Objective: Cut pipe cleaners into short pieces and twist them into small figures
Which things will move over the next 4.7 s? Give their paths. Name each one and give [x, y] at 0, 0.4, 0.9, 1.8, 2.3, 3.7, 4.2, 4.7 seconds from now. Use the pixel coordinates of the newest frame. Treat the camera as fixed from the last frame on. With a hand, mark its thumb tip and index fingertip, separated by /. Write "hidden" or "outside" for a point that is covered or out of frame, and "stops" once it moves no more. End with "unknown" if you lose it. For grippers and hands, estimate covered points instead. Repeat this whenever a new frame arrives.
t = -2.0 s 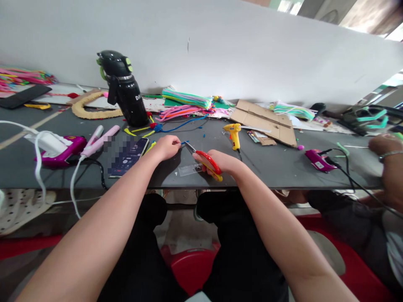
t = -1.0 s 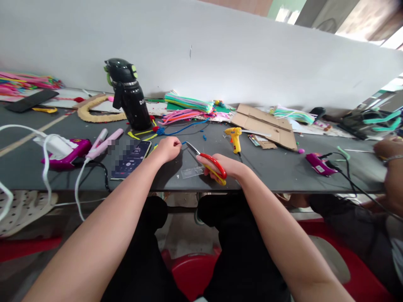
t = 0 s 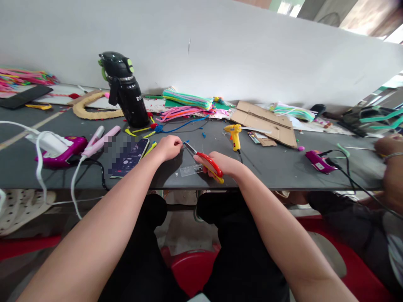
left hand: [182, 146]/[182, 150] [178, 148]/[178, 149] [177, 143]/[177, 146] [181, 145]/[182, 150] [181, 145]/[182, 150] [174, 144]/[175, 147] [179, 144]/[180, 147] [178, 144]/[179, 148]

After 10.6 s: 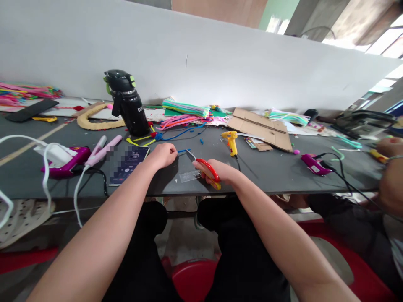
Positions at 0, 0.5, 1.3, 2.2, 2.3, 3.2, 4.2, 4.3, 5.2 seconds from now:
right hand: [189, 165]/[204, 177] [192, 162]/[204, 175] [193, 162]/[204, 180] [192, 164]/[204, 179] [191, 165]/[204, 179] [195, 159]/[203, 177] [192, 162]/[202, 180] stops

